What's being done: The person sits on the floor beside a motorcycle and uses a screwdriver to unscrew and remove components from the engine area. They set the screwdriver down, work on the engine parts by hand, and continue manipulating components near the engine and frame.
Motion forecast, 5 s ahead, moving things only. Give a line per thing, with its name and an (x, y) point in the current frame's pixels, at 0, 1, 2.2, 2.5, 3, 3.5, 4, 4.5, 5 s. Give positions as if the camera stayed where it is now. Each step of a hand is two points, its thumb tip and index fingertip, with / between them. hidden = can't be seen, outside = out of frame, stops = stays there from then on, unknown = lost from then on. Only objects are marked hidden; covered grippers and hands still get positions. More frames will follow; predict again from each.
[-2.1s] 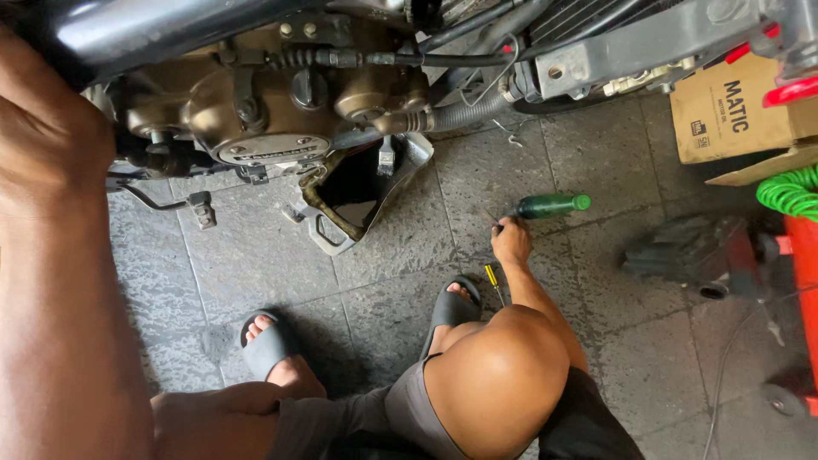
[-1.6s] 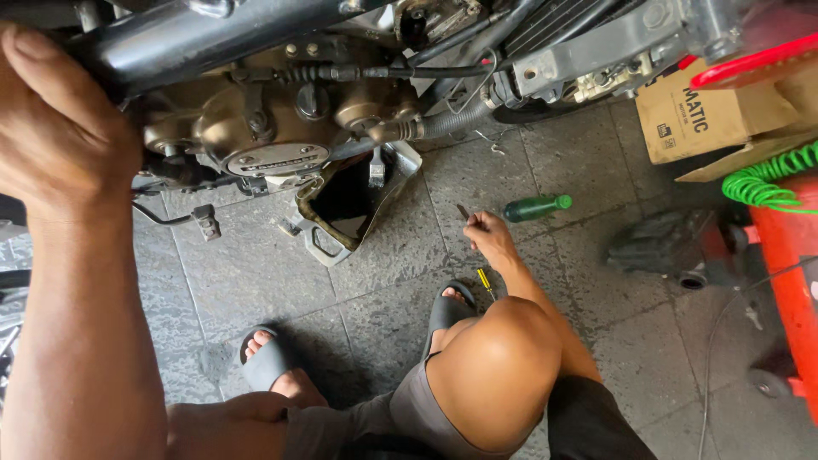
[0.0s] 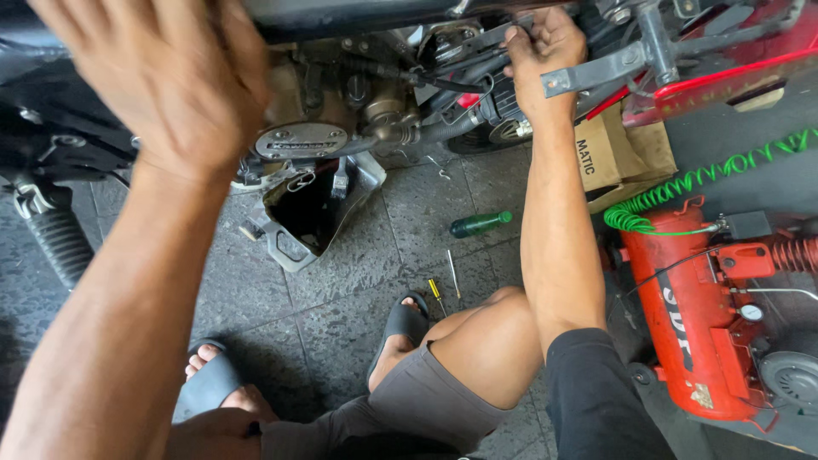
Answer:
flat metal ratchet wrench: (496, 36) (482, 48) (482, 54) (478, 55) (478, 60) (475, 58) stops
right hand: (513, 27)/(513, 18) (512, 34)/(508, 33) (507, 41)/(499, 41) (503, 38)/(499, 41) (502, 42)/(498, 41) (501, 40)/(495, 44) (501, 39)/(496, 41) (503, 42)/(499, 48) (499, 32)/(491, 44)

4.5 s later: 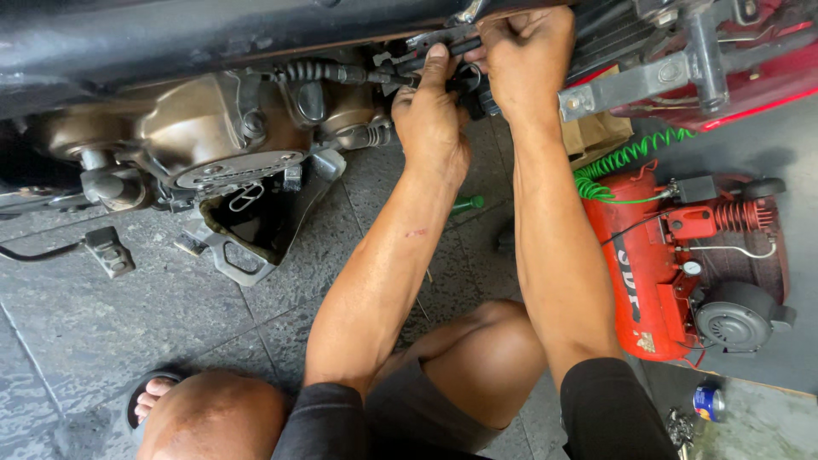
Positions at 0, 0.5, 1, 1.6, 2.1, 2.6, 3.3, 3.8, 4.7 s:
right hand: (484, 17)/(480, 25) (481, 6)/(472, 21) (486, 14)/(476, 19) (486, 14)/(476, 28) (487, 11)/(478, 23) (490, 14)/(484, 13) (483, 19)/(485, 11) (486, 19)/(503, 14) (469, 25)/(476, 22)

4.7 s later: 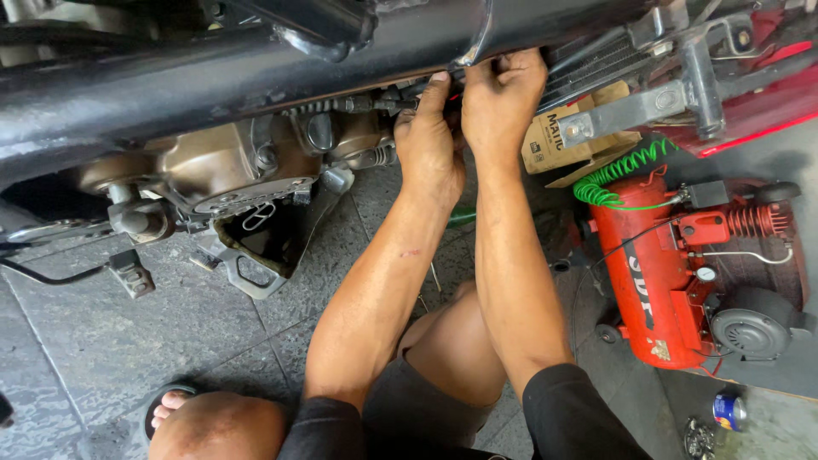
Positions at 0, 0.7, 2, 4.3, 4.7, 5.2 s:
flat metal ratchet wrench: hidden hidden hidden (488, 105) (518, 129) (462, 133)
left hand: (440, 77)/(448, 79) (445, 90)/(445, 84) (434, 107)/(437, 96) unknown
right hand: (471, 46)/(478, 43) (461, 63)/(470, 63) (448, 72)/(457, 77) (531, 76)/(546, 76) (476, 142)/(468, 139) (453, 154)/(446, 137)

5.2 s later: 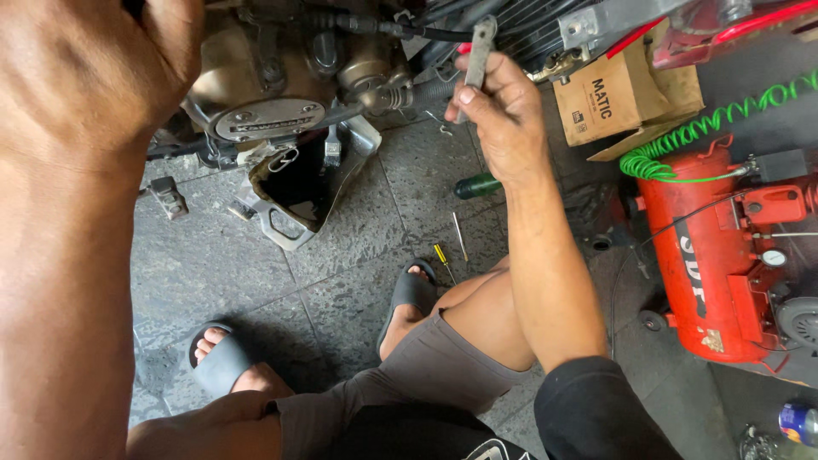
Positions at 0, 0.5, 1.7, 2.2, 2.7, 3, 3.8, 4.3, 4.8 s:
left hand: outside/(130, 10) outside/(125, 7) (142, 28)/outside (136, 19)/outside (141, 17)/outside (148, 16)/outside (155, 16)/outside (131, 15)/outside outside
right hand: (465, 89)/(459, 72) outside outside (485, 5)/outside outside (484, 2)/outside outside outside outside

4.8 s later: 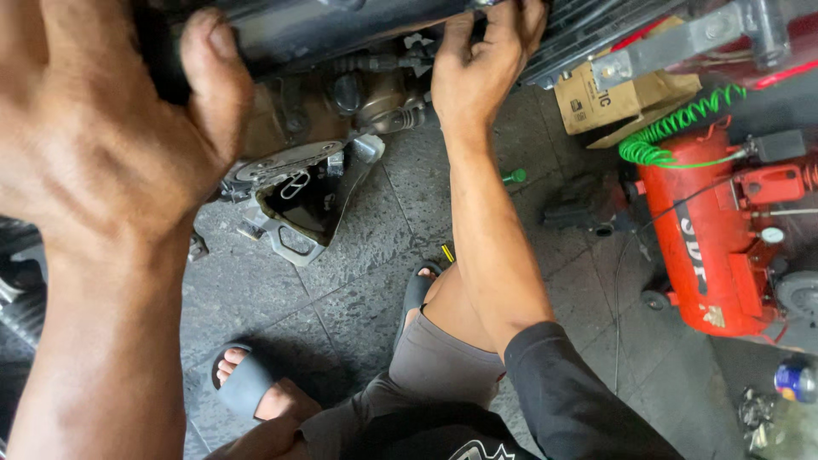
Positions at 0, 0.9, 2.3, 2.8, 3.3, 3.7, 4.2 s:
left hand: (173, 69)/outside (174, 75)/(129, 40) (185, 51)/(141, 64) (185, 51)/(146, 57) (171, 50)/(143, 51) (187, 44)/(161, 62) (179, 57)/(145, 63)
right hand: (476, 7)/outside (457, 9)/outside (447, 0)/outside outside outside (455, 4)/outside outside

